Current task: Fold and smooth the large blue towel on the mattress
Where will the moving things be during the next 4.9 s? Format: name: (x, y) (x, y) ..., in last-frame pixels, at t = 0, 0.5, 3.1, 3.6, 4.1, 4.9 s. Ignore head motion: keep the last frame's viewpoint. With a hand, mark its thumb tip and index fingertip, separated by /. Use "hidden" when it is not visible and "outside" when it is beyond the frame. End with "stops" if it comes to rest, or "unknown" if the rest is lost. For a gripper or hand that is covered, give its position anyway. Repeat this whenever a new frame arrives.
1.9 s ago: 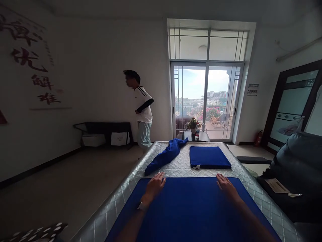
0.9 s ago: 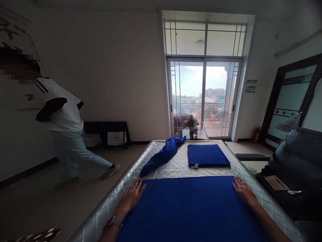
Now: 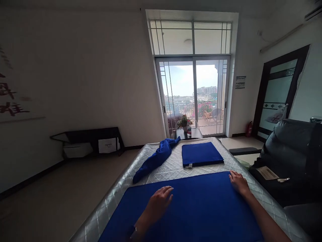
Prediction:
large blue towel: (185, 207) (184, 206) (168, 207) (157, 213) (157, 199) (184, 199)
left hand: (170, 196)/(173, 190) (258, 224)/(253, 222) unknown
right hand: (231, 176)/(229, 171) (233, 173)/(229, 173) (139, 186)/(136, 186) (148, 173)/(147, 173) (190, 157)/(190, 155) (225, 147)/(223, 146)

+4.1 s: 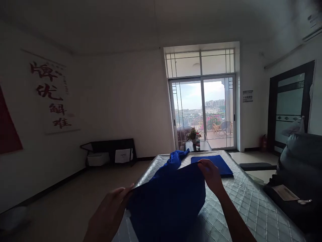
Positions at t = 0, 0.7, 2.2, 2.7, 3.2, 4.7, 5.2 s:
large blue towel: (170, 203) (194, 201) hidden hidden (187, 236) hidden (193, 224)
left hand: (128, 199)/(132, 189) (166, 195)/(162, 192) unknown
right hand: (199, 164)/(198, 163) (227, 156)/(226, 156) unknown

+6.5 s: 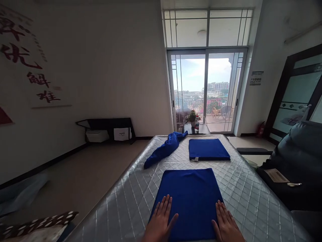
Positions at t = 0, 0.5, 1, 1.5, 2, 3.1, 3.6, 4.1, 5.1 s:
left hand: (177, 216)/(173, 198) (165, 217)/(161, 200) unknown
right hand: (212, 221)/(213, 206) (210, 217)/(213, 203) (206, 189)/(209, 180) (209, 190)/(210, 180) (208, 189)/(210, 180) (206, 178)/(208, 170) stops

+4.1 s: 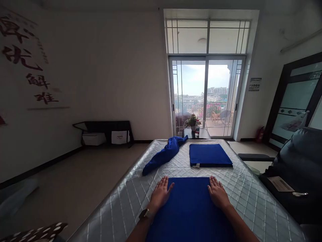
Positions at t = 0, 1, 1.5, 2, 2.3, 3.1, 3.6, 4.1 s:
left hand: (172, 185)/(168, 177) (168, 186)/(166, 179) (173, 184)/(168, 177) (215, 189)/(212, 180) (188, 184)/(185, 177) (164, 177)/(166, 178) (165, 179)/(166, 180) (166, 176)/(167, 176)
right hand: (209, 186)/(210, 178) (211, 186)/(212, 178) (212, 186)/(212, 177) (214, 189)/(212, 178) (211, 186)/(212, 177) (215, 180)/(215, 175) (215, 177)/(215, 177) (216, 177)/(214, 176)

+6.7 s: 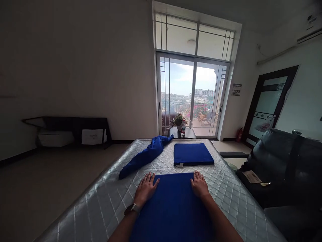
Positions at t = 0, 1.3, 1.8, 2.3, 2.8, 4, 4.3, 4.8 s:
left hand: (159, 181)/(158, 175) (157, 182)/(151, 175) (158, 181)/(152, 175) (158, 182)/(152, 175) (184, 178)/(181, 173) (156, 183)/(153, 175) stops
right hand: (192, 180)/(194, 172) (193, 180)/(194, 173) (190, 180)/(192, 173) (190, 182)/(192, 173) (191, 182)/(192, 174) (191, 181)/(193, 174) (191, 182)/(193, 174) (191, 188)/(193, 179)

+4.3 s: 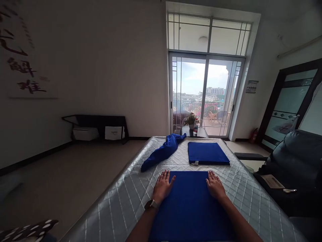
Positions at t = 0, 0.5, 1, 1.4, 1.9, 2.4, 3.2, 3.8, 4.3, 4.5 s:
left hand: (174, 178)/(169, 171) (173, 178)/(168, 171) (215, 190)/(210, 180) (177, 184)/(174, 176) (172, 184)/(167, 177) (185, 187)/(179, 177) (172, 197)/(169, 185) (178, 197)/(173, 185) (215, 210)/(210, 194) (191, 209)/(187, 194)
right hand: (207, 180)/(208, 173) (208, 187)/(209, 178) (209, 188)/(209, 179) (209, 187)/(210, 178) (209, 189)/(210, 179) (210, 194)/(211, 184) (210, 194)/(211, 184) (214, 207)/(213, 194) stops

